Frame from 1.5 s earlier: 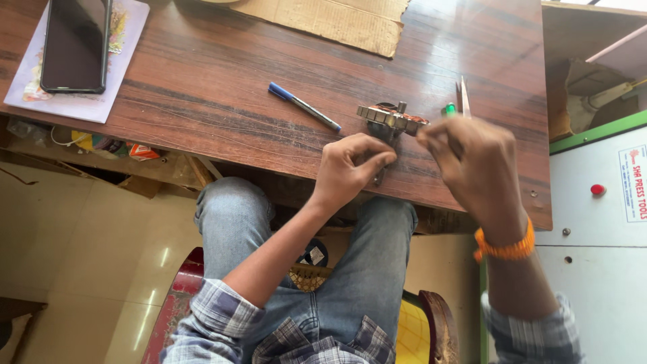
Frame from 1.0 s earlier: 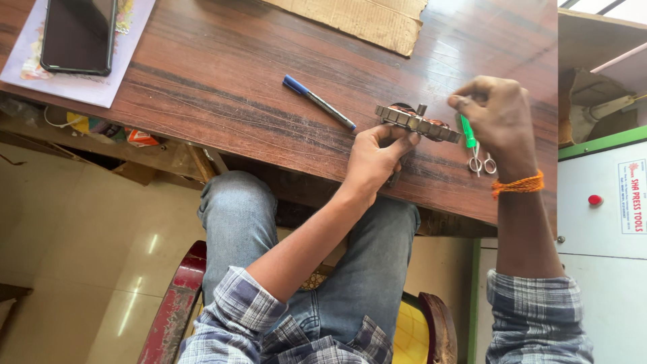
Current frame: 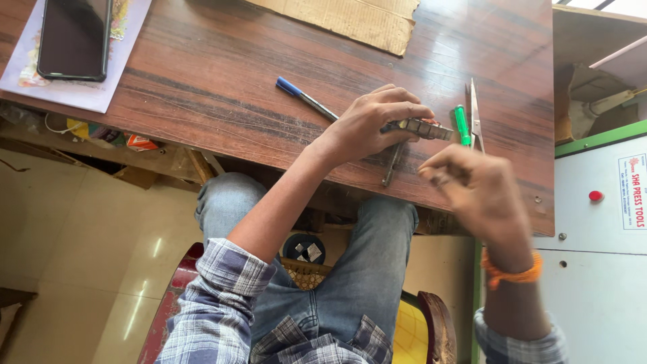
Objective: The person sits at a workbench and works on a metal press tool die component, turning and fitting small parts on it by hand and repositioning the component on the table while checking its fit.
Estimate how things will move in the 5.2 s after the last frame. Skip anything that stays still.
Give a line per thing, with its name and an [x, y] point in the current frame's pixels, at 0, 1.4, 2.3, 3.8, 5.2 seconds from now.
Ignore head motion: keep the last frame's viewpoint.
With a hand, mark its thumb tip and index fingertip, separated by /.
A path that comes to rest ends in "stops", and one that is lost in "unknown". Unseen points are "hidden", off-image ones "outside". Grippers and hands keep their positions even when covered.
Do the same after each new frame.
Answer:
left hand: [416, 139]/[436, 111] [413, 140]/[409, 144] [414, 137]/[433, 109] [411, 142]/[401, 141] [421, 138]/[435, 112]
right hand: [429, 173]/[425, 170] [454, 95]/[458, 92] [427, 177]/[425, 172] [434, 99]/[432, 92] [431, 163]/[426, 157]

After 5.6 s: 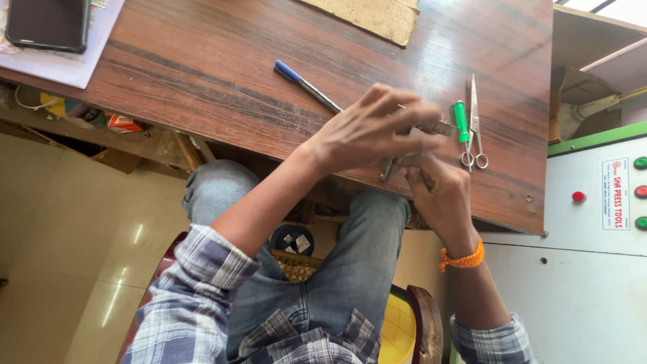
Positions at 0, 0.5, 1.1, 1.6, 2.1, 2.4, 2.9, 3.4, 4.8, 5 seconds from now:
metal stator with copper coils: [423, 125] [423, 125] [412, 116] stops
left hand: [405, 143]/[441, 141] [402, 158]/[400, 149] [419, 131]/[415, 138] [424, 131]/[454, 73] [427, 130]/[441, 106] [398, 166]/[409, 151] [400, 157]/[397, 149] [409, 129]/[406, 132] [404, 141]/[439, 128] [387, 159]/[396, 150]
right hand: [407, 168]/[406, 161] [433, 143]/[439, 143] [461, 82]/[464, 80] [495, 101]/[491, 103] [419, 162]/[417, 158] [406, 175]/[401, 167] [435, 140]/[442, 141] [443, 81]/[447, 76] [402, 179]/[398, 172] [400, 191]/[399, 183]

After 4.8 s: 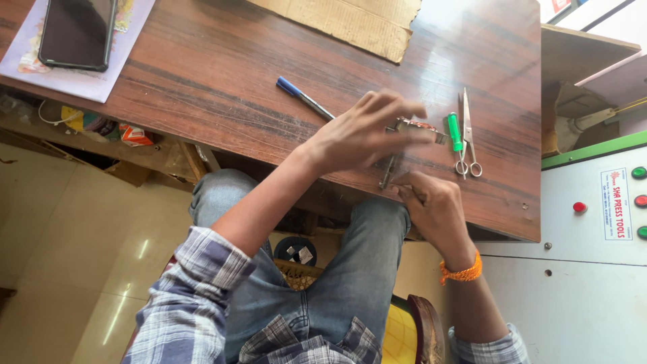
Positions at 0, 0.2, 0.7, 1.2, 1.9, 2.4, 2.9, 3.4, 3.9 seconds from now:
left hand: [400, 150]/[433, 137] [385, 168]/[393, 159] [394, 153]/[388, 155] [415, 136]/[413, 141] [411, 144]/[438, 105] [415, 141]/[430, 116] [402, 168]/[400, 162] [404, 153]/[400, 154] [409, 136]/[404, 138]
right hand: [400, 187]/[396, 181] [398, 199]/[397, 191] [420, 115]/[423, 113] [442, 102]/[443, 97] [486, 127]/[485, 127] [418, 178]/[420, 175] [424, 197]/[420, 191] [432, 111]/[436, 109] [452, 92]/[456, 91]

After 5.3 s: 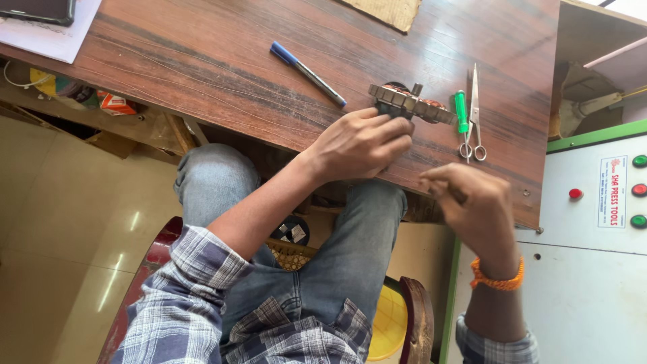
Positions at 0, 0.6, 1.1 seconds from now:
left hand: [398, 147]/[400, 143] [403, 122]/[399, 121] [415, 121]/[452, 78]
right hand: [428, 180]/[424, 172] [439, 73]/[442, 70] [488, 75]/[491, 75]

